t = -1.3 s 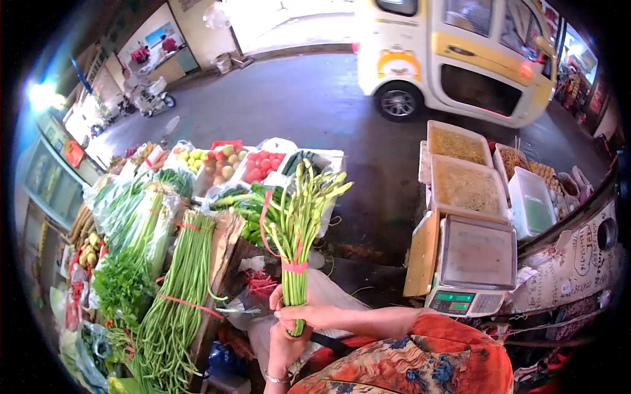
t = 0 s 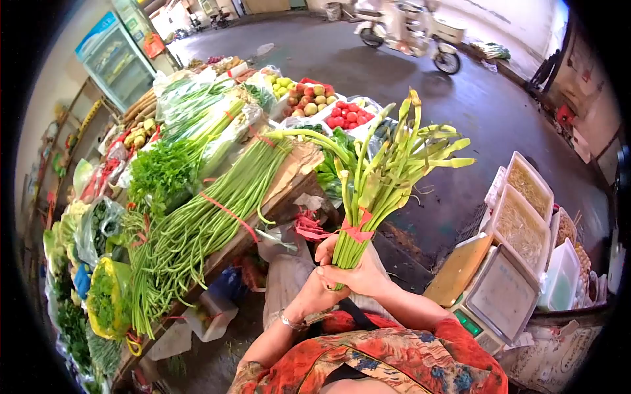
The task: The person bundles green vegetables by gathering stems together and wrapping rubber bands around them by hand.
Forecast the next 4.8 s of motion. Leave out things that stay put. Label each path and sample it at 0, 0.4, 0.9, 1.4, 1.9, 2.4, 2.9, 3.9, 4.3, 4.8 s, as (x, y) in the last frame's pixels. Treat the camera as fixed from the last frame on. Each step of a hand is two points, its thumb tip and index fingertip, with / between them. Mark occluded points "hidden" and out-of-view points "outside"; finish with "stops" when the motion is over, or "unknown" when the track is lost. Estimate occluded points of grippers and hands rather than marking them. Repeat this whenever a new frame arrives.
bunch of green garlic scapes tied with red string: (358, 225) (272, 206) (245, 233) (247, 236) (244, 235) (241, 235) (245, 238) stops
left hand: (354, 287)/(350, 269) (319, 263)/(316, 257) (266, 229)/(266, 232) (287, 252)/(287, 246) (285, 255)/(286, 255) (282, 260)/(283, 257) (288, 274)/(292, 268) (291, 274)/(289, 269) (290, 274)/(291, 270) (265, 269)/(280, 248)
right hand: (319, 271)/(322, 256) (313, 300)/(305, 225) (303, 291)/(303, 282) (295, 296)/(297, 291) (292, 303)/(293, 293) (293, 304)/(295, 297) (290, 306)/(290, 291) (288, 311)/(287, 296) (292, 309)/(290, 291) (293, 307)/(294, 304)

